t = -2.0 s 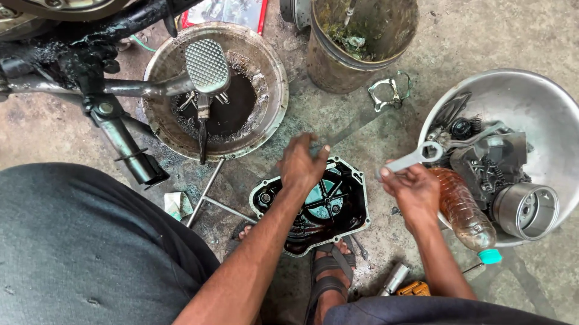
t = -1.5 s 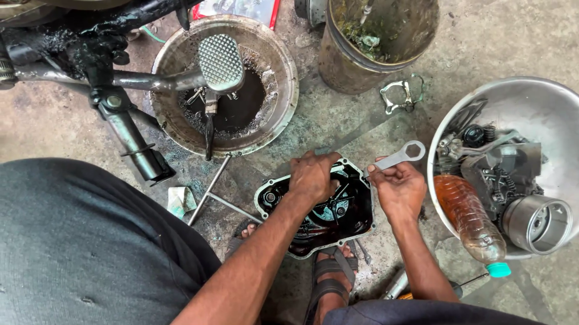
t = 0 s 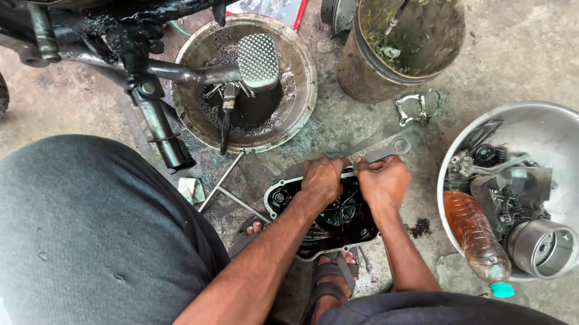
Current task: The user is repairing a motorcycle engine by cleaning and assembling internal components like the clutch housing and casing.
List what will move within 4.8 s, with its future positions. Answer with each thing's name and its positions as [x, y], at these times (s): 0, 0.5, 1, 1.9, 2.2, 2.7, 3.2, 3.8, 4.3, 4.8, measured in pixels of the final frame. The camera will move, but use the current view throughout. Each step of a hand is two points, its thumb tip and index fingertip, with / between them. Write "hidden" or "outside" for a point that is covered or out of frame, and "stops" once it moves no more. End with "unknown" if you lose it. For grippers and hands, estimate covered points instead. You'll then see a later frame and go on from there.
oily engine clutch cover: [324, 212] [322, 215] [323, 214] [327, 216] [328, 218] [332, 222] [336, 212] [348, 201] [331, 198] [333, 192]
flat metal ring spanner: [385, 152] [380, 151] [367, 150] [370, 144] [365, 149] [360, 159] [558, 291] [543, 324] [440, 218] [413, 175]
left hand: [335, 190]/[347, 167] [331, 184]/[337, 141] [336, 191]/[333, 134] [331, 188]/[329, 136] [331, 190]/[329, 136] [338, 188]/[329, 136] [338, 196]/[317, 160] [361, 196]/[406, 184] [366, 167]/[361, 144] [370, 156]/[360, 141]
right hand: [361, 160]/[372, 162] [360, 162]/[371, 163] [356, 163]/[367, 167] [350, 165]/[358, 164] [351, 163]/[360, 164] [351, 171]/[357, 168] [505, 286]/[516, 273] [503, 318]/[510, 309] [411, 226]/[416, 214] [389, 188]/[394, 178]

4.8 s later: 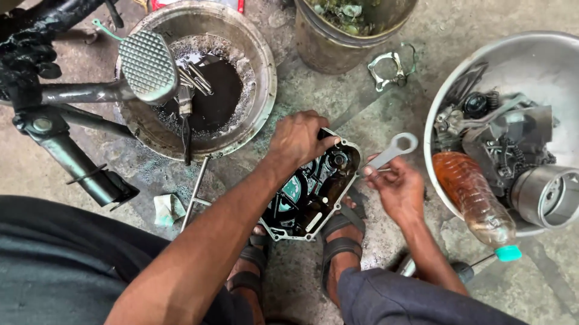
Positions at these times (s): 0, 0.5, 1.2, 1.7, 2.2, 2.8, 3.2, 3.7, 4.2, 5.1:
oily engine clutch cover: [306, 187] [301, 197] [299, 195] [295, 194] [298, 196] [300, 195] [298, 194] stops
flat metal ring spanner: [391, 153] [363, 129] [361, 137] [358, 137] [358, 137] [360, 138] [363, 143] [366, 147] [365, 145] [368, 138]
left hand: [338, 142]/[326, 126] [334, 152]/[324, 136] [330, 149]/[319, 135] [329, 149]/[318, 136] [330, 150]/[320, 132] [330, 152]/[322, 136] [329, 150]/[319, 134] stops
right hand: [368, 172]/[371, 159] [360, 154]/[356, 142] [358, 153]/[366, 150] [361, 155]/[369, 151] [359, 156]/[367, 151] [359, 156]/[366, 151] [357, 158]/[367, 154] [359, 163]/[369, 160] stops

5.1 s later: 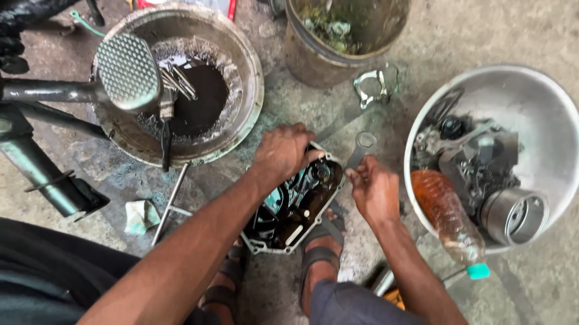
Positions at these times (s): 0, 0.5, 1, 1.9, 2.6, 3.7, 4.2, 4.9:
oily engine clutch cover: [289, 199] [290, 200] [292, 197] [295, 195] stops
flat metal ring spanner: [360, 150] [361, 172] [343, 188] [341, 192] [330, 205] [334, 205] [325, 215] [332, 226]
right hand: [349, 174]/[357, 175] [344, 188]/[354, 188] [333, 204]/[339, 204] [327, 214]/[335, 214] [320, 225]/[330, 227] [320, 224]/[331, 226] [318, 231]/[328, 234] [321, 249]/[326, 248]

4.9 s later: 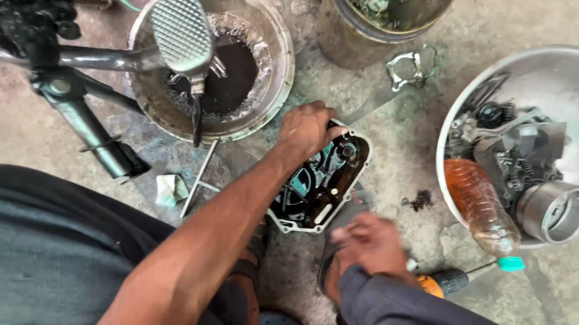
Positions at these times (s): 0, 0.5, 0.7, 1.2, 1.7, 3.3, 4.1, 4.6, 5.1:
flat metal ring spanner: [351, 211] [397, 197] [395, 192] [388, 195] [408, 148] hidden outside outside outside
left hand: [342, 132]/[335, 116] [331, 116]/[306, 118] [327, 116]/[301, 112] [320, 89]/[307, 82] [329, 116]/[329, 106] unknown
right hand: [339, 234]/[344, 233] [371, 216]/[377, 202] [371, 210]/[375, 194] [370, 211]/[373, 197] [384, 164]/[390, 149] unknown

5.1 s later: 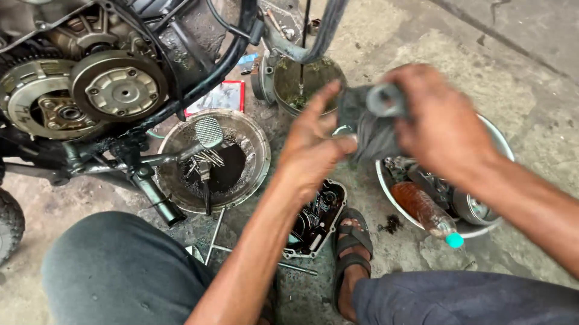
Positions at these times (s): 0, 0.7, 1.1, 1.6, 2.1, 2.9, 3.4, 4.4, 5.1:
oily engine clutch cover: [309, 218] [309, 218] [309, 218] [307, 212] [309, 213] [292, 209] [289, 207] [300, 205] [299, 206]
flat metal ring spanner: [386, 102] [391, 134] [385, 122] [402, 264] [462, 291] [347, 208] [343, 209] [351, 220] [351, 221]
dark grey rag: [371, 126] [396, 149] [371, 138] [386, 263] [403, 277] [358, 225] stops
left hand: [355, 137]/[354, 96] [386, 160]/[376, 136] [376, 209]/[375, 166] [297, 241]/[264, 244] [285, 199]/[295, 172] [312, 183]/[315, 169] [307, 182]/[315, 168] [313, 179]/[318, 166] [314, 179]/[318, 168]
right hand: [408, 121]/[394, 83] [388, 145]/[393, 144] [387, 141]/[396, 132] [393, 266]/[401, 258] [461, 302]/[454, 299] [332, 218]/[330, 211] [326, 216]/[326, 210] [333, 223]/[331, 214] [335, 222]/[332, 215]

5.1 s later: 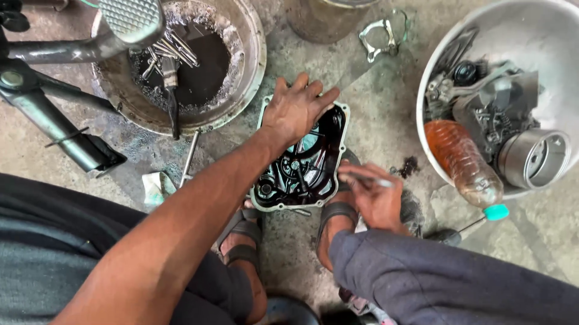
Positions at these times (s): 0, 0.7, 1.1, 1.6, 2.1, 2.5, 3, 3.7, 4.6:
oily engine clutch cover: [299, 155] [299, 153] [298, 155] [297, 157] [299, 156] [293, 157] [293, 157] [293, 158] [289, 161]
flat metal ring spanner: [369, 180] [369, 185] [369, 200] [367, 204] [369, 207] [397, 144] [381, 105] [363, 94] [374, 135]
left hand: [326, 110]/[335, 93] [318, 111]/[334, 93] [323, 106]/[336, 92] [324, 110]/[335, 92] [321, 109]/[333, 91] [316, 111]/[326, 89] [301, 115]/[330, 79] [318, 109]/[322, 90] [314, 111]/[321, 93]
right hand: [346, 176]/[344, 167] [347, 192]/[337, 180] [343, 192]/[342, 185] [341, 197]/[340, 190] [342, 201]/[343, 190] [367, 144]/[368, 133] [353, 116]/[351, 104] [343, 108]/[338, 103] [353, 142]/[347, 133]

